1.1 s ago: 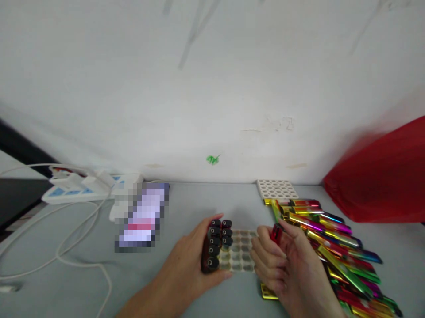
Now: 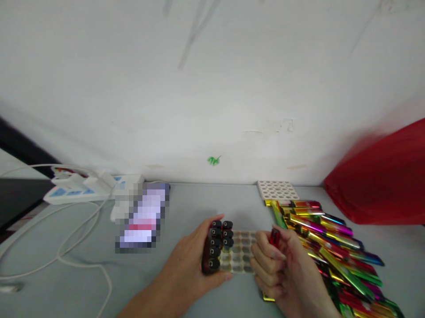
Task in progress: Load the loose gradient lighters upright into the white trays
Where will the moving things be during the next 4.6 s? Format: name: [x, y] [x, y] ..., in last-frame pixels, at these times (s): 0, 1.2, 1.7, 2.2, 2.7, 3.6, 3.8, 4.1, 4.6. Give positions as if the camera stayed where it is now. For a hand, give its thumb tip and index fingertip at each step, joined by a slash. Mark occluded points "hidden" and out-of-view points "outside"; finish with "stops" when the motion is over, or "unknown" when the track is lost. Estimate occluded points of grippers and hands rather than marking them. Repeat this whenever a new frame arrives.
red and gold lighter: [274, 239] [235, 256] [231, 258] [227, 252] [229, 248] stops
right hand: [270, 227]/[279, 260] [233, 266]/[226, 250] [228, 267]/[228, 258] [239, 251]/[234, 245] [270, 226]/[268, 211] [273, 223]/[265, 212] [278, 220]/[269, 211] [275, 218]/[269, 210] [267, 216]/[264, 212]

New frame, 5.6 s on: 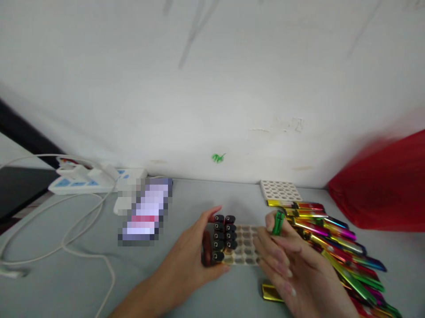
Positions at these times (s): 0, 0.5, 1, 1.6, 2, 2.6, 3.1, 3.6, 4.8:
green and gold lighter: [278, 225] [280, 240] [284, 242] [277, 243] [275, 244] [272, 245] [271, 246] [268, 238] [233, 254]
right hand: [274, 232]/[270, 227] [288, 215]/[285, 261] [286, 222]/[288, 263] [272, 226]/[277, 264] [271, 225]/[277, 266] [267, 225]/[272, 265] [266, 227]/[269, 266] [269, 220]/[255, 243] [238, 258]/[232, 256]

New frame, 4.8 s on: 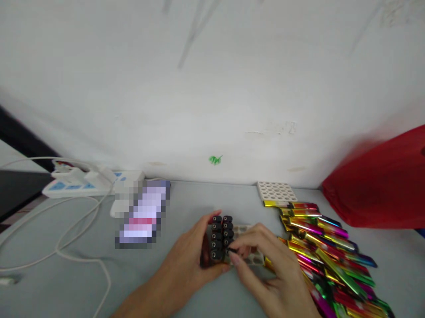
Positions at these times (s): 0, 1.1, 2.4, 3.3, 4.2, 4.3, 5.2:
white slotted lighter tray: [234, 243] [237, 245] [234, 249] [234, 251] [235, 256] [235, 257] [237, 264]
red and gold lighter: [227, 243] [228, 244] [227, 249] [228, 251] [228, 258] [228, 261] [230, 265]
green and gold lighter: [230, 253] [229, 258] [229, 260] [228, 262] [228, 269] [229, 272] [231, 277]
green and gold lighter: hidden [279, 251] [282, 246] [291, 245] [278, 239] [276, 240] [245, 246]
left hand: [230, 264]/[224, 215] [228, 265]/[223, 214] [226, 272]/[223, 214] [227, 277]/[226, 217] [227, 288]/[230, 221] [226, 289]/[230, 223] [229, 298]/[232, 226]
right hand: [235, 258]/[230, 256] [265, 249]/[276, 251] [289, 223]/[281, 268] [294, 221]/[293, 268] [280, 223]/[269, 248] [273, 228]/[264, 247] [248, 254]/[238, 243]

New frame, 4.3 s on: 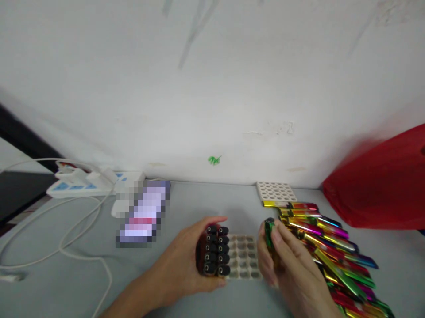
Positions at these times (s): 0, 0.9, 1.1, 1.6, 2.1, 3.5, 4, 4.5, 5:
green and gold lighter: [271, 239] [241, 245] [237, 240] [237, 236] stops
silver and gold lighter: hidden hidden hidden [275, 258] [281, 249] [283, 240] [279, 241] [272, 241] [270, 245]
left hand: [223, 289]/[228, 223] [227, 298]/[230, 226] [226, 298]/[229, 225] [226, 298]/[230, 226] [225, 296]/[229, 225] [229, 292]/[230, 221] stops
right hand: [269, 228]/[261, 247] [246, 253]/[235, 242] [247, 251]/[243, 223] [273, 269]/[262, 251] [264, 242]/[272, 249] [286, 220]/[287, 268] [276, 225]/[284, 266] [269, 224]/[270, 265] [266, 233]/[270, 267]

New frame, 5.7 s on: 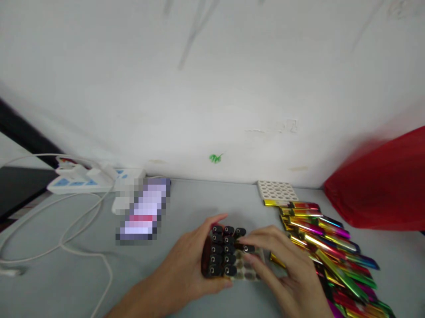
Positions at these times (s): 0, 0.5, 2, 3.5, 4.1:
silver and gold lighter: [245, 248] [243, 244] [242, 240] stops
silver and gold lighter: hidden hidden [293, 228] [273, 254] [267, 248]
right hand: [248, 257]/[239, 246] [253, 254]/[239, 245] [298, 229]/[275, 222] [269, 234]/[278, 280] [265, 238]/[258, 260]

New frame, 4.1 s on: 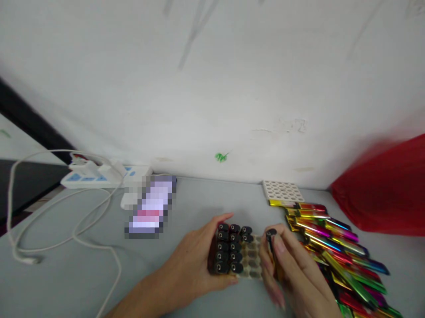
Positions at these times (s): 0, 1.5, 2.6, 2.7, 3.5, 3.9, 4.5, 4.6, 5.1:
silver and gold lighter: [272, 247] [248, 249] stops
magenta and gold lighter: hidden [301, 258] [289, 229] [286, 234] [287, 249] [286, 255] [282, 255] [281, 255] [280, 250]
right hand: [271, 237]/[264, 259] [272, 255]/[270, 253] [291, 226]/[277, 223] [282, 235]/[273, 233] [280, 225]/[283, 269] [274, 235]/[288, 276] [272, 234]/[284, 277] [272, 235]/[283, 276] [277, 229]/[275, 268]

